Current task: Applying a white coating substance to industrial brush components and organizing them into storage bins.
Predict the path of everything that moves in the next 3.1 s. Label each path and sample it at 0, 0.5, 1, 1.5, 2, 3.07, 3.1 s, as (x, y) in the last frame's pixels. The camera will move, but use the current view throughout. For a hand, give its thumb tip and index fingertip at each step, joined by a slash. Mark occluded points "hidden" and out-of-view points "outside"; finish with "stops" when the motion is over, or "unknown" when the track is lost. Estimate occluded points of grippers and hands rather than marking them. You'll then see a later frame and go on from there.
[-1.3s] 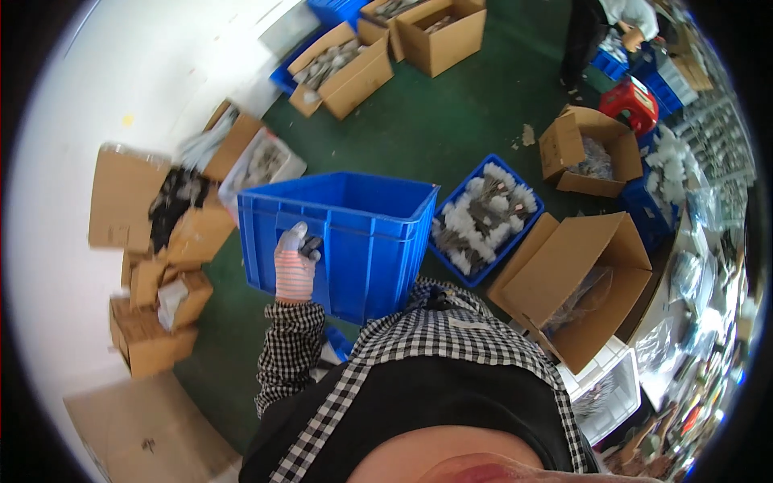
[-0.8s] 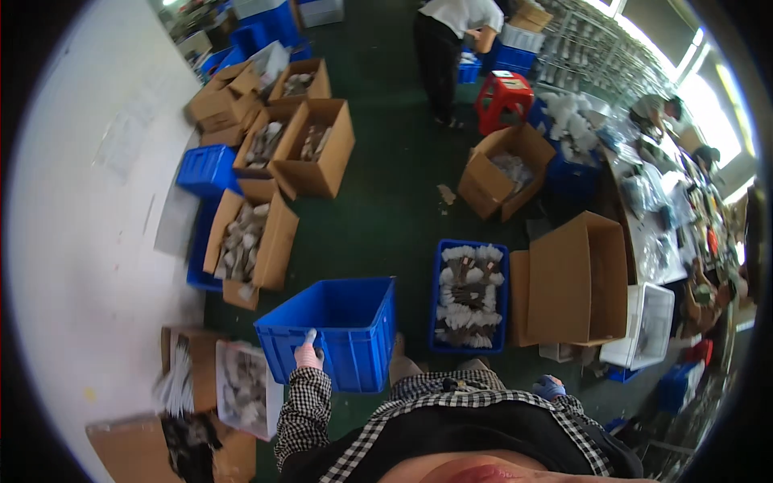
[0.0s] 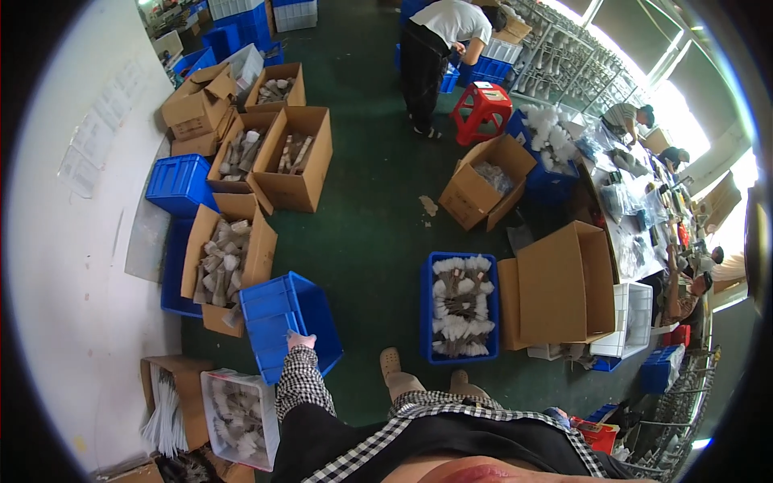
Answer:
left hand: (316, 337)/(291, 333) (383, 371)/(376, 365) (446, 367)/(439, 359) (501, 401)/(499, 390) (501, 392)/(499, 381) (599, 376)/(598, 372) (600, 375)/(599, 371)
right hand: (539, 417)/(541, 416) (513, 422)/(516, 421) (486, 460)/(487, 460) (512, 465)/(511, 464) (493, 470)/(490, 472) (553, 448)/(549, 450) (554, 447)/(550, 449)

